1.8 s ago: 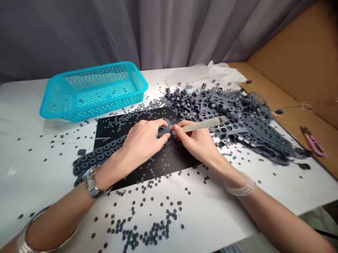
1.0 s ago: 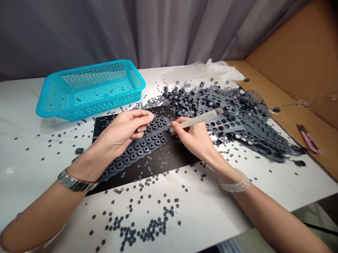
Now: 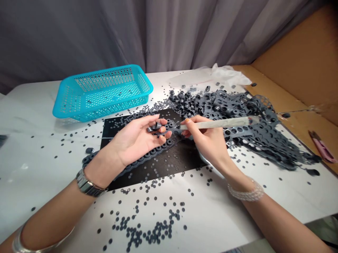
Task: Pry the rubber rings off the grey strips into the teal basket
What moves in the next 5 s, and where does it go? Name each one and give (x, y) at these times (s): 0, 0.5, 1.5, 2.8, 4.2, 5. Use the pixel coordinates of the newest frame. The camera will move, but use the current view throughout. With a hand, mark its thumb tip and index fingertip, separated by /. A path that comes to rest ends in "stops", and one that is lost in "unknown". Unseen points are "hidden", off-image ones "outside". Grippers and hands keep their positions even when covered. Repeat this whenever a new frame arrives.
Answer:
long flat metal prying tool: (218, 124) (202, 124) (195, 129) (212, 123) (204, 126) (204, 127)
grey strip of rubber rings: (142, 160) (145, 156) (129, 147) (147, 157) (146, 152) (144, 158)
bunch of dark rubber rings: (155, 129) (150, 132) hidden (157, 134) (148, 133) (154, 132)
left hand: (159, 117)/(162, 119) (163, 124)/(167, 126) (169, 139)/(169, 148) (160, 130)/(163, 123) (161, 124)/(158, 124) (160, 124)/(163, 123)
right hand: (186, 119)/(183, 127) (178, 129)/(180, 142) (175, 133)/(177, 142) (185, 122)/(182, 132) (179, 124)/(178, 135) (178, 128)/(179, 142)

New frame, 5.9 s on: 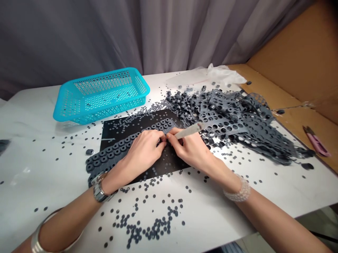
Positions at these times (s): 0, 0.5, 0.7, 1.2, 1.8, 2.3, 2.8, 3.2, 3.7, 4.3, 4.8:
long flat metal prying tool: (188, 131) (203, 123) (208, 122) (208, 123) (204, 125) (200, 124) (191, 128) (186, 131) (188, 128) (204, 121) (206, 111)
grey strip of rubber rings: (126, 148) (141, 158) (141, 158) (141, 158) (141, 158) (141, 158) (123, 145) (125, 145) (142, 148) (139, 156) (139, 156)
bunch of dark rubber rings: (160, 141) (152, 135) (152, 136) (154, 136) (128, 94) hidden hidden hidden hidden hidden hidden
left hand: (164, 141)/(166, 147) (162, 128)/(162, 126) (161, 129)/(164, 126) (162, 126)/(166, 127) (124, 64)/(122, 69) (159, 113)/(161, 114) (163, 137)/(164, 136) (163, 135)/(165, 138) (159, 125)/(156, 122) (158, 127)/(161, 123) (157, 124)/(164, 123)
right hand: (169, 135)/(168, 142) (179, 124)/(176, 133) (182, 121)/(178, 132) (181, 123)/(178, 133) (181, 123)/(176, 133) (176, 123)/(173, 132) (170, 128)/(170, 138) (168, 131)/(168, 138) (170, 129)/(171, 137) (180, 119)/(175, 129) (177, 109)/(172, 119)

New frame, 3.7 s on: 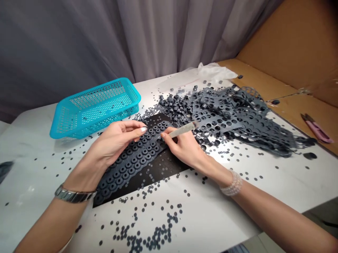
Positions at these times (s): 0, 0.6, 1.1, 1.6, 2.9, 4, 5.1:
long flat metal prying tool: (181, 131) (194, 123) (192, 113) (204, 121) (204, 122) (183, 130) (195, 121)
grey strip of rubber rings: (135, 156) (134, 165) (134, 165) (134, 165) hidden (120, 156) (135, 170)
bunch of dark rubber rings: hidden (153, 132) (150, 130) (152, 134) (155, 140) hidden (150, 138)
left hand: (150, 132)/(148, 128) (150, 133)/(152, 129) (147, 131)/(153, 130) (149, 132)/(158, 132) (153, 145)/(160, 129) (158, 149)/(159, 148) (152, 135)/(158, 132)
right hand: (163, 134)/(165, 142) (170, 123)/(168, 133) (165, 114)/(163, 125) (169, 120)/(168, 129) (169, 122)/(169, 132) (162, 137)/(167, 148) (168, 125)/(167, 135)

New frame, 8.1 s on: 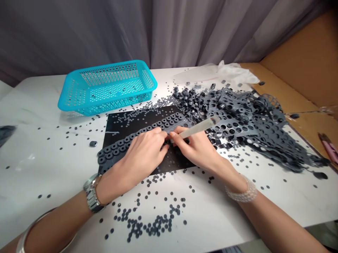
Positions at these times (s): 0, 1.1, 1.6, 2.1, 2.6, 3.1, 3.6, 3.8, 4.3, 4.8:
long flat metal prying tool: (195, 129) (212, 121) (198, 127) (195, 130) (199, 126) (212, 121) (209, 124) (209, 124) (197, 128) (193, 132)
grey strip of rubber rings: (128, 143) (145, 156) (145, 150) (126, 145) (144, 160) (144, 160) (144, 160) (144, 160) (147, 159) (126, 146)
bunch of dark rubber rings: hidden (159, 131) (152, 131) (145, 131) (137, 130) (154, 127) (156, 131) (157, 132) (151, 136) (153, 135)
left hand: (167, 144)/(166, 148) (163, 126)/(171, 122) (158, 127)/(165, 129) (164, 137)/(165, 139) (160, 120)/(156, 120) (159, 122)/(167, 119) (160, 123)/(169, 120) (161, 125)/(172, 123) (165, 137)/(165, 143) (162, 145)/(161, 147)
right hand: (172, 133)/(178, 146) (182, 120)/(179, 132) (172, 128)/(173, 139) (170, 131)/(170, 138) (174, 126)/(173, 137) (182, 119)/(180, 132) (177, 123)/(176, 136) (177, 123)/(178, 136) (172, 132)/(175, 146) (169, 136)/(171, 146)

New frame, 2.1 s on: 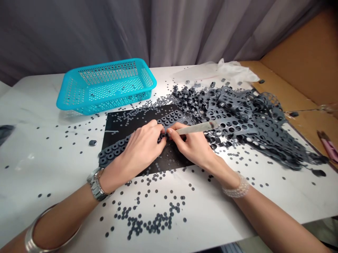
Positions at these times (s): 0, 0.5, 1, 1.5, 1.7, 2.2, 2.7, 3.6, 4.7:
long flat metal prying tool: (194, 129) (199, 124) (212, 119) (208, 122) (209, 122) (197, 126) (193, 131) (209, 120) (193, 129)
grey strip of rubber rings: (126, 143) (144, 159) (144, 159) (144, 159) (144, 159) (146, 157) (125, 145) (147, 157) (159, 131)
bunch of dark rubber rings: (145, 129) (136, 129) (153, 126) (156, 130) (156, 130) (151, 134) (153, 134) (157, 133) (157, 138)
left hand: (164, 135)/(164, 137) (159, 118)/(156, 118) (159, 121)/(166, 117) (159, 122)/(168, 119) (160, 123)/(171, 121) (165, 135)/(164, 142) (162, 143)/(161, 146) (161, 127)/(170, 120) (164, 139)/(163, 137)
right hand: (170, 130)/(169, 137) (173, 124)/(172, 135) (181, 118)/(179, 130) (177, 122)/(175, 135) (177, 121)/(177, 135) (171, 131)/(174, 144) (169, 134)/(171, 144) (180, 120)/(176, 132) (169, 131)/(171, 141)

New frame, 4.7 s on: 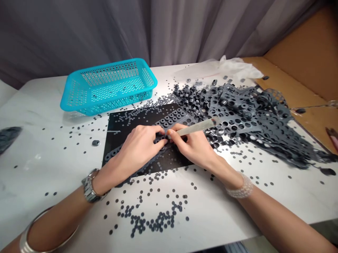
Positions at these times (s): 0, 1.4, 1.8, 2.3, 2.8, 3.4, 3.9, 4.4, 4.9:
long flat metal prying tool: (194, 128) (212, 118) (210, 120) (196, 126) (192, 131) (191, 129) (209, 121) (206, 122) (193, 129)
grey strip of rubber rings: (161, 131) (143, 144) (143, 144) (157, 129) (151, 131) (157, 137) (152, 154) (152, 154) (157, 139)
bunch of dark rubber rings: (158, 138) (140, 113) (130, 87) stops
left hand: (166, 138)/(165, 137) (145, 102)/(148, 101) (124, 48)/(130, 63) (162, 144)/(162, 144) (161, 150)/(162, 151) (162, 143)/(161, 146) (158, 137)/(162, 131) (155, 142)/(161, 132) (161, 141)/(161, 139)
right hand: (170, 130)/(172, 140) (182, 117)/(177, 129) (182, 118)/(178, 132) (173, 129)/(174, 143) (169, 135)/(175, 148) (169, 135)/(175, 147) (179, 121)/(177, 133) (176, 123)/(174, 135) (169, 131)/(169, 143)

